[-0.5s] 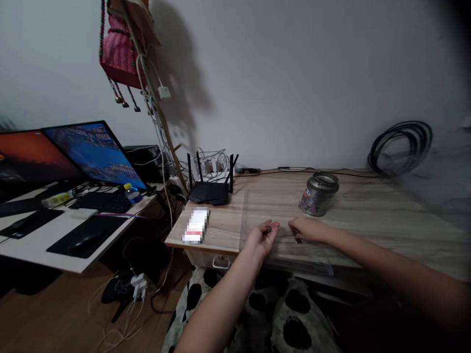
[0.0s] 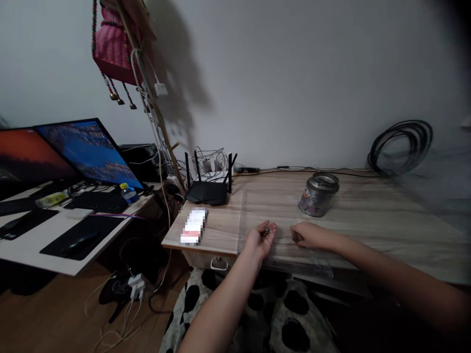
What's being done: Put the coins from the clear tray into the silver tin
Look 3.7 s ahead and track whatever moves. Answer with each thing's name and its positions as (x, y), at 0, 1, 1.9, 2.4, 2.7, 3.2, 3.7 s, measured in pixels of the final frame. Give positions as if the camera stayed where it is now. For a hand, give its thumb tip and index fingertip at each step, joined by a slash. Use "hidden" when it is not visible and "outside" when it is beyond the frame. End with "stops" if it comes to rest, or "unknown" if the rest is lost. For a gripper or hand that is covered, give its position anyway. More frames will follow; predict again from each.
handful of coins: (265, 232) (264, 229) (264, 226) (264, 226) (264, 230) (268, 234) (266, 205)
small metal coin: (293, 233) (323, 171) hidden hidden hidden hidden hidden
small metal coin: hidden (305, 246) (302, 241) (323, 172) (322, 176) hidden hidden
small silver coin: hidden hidden (265, 221) (265, 220) (266, 220) (272, 224) (321, 175)
left hand: (266, 228)/(268, 222) (268, 226)/(267, 220) (267, 224)/(264, 219) (266, 224)/(264, 220) (268, 222)/(265, 220) (271, 225)/(273, 220) (270, 197)/(275, 199)
right hand: (301, 242)/(296, 241) (323, 173)/(324, 173) (308, 245)/(304, 244) (320, 176)/(321, 176) (320, 177)/(322, 176) (275, 221)/(272, 222) (324, 177)/(321, 177)

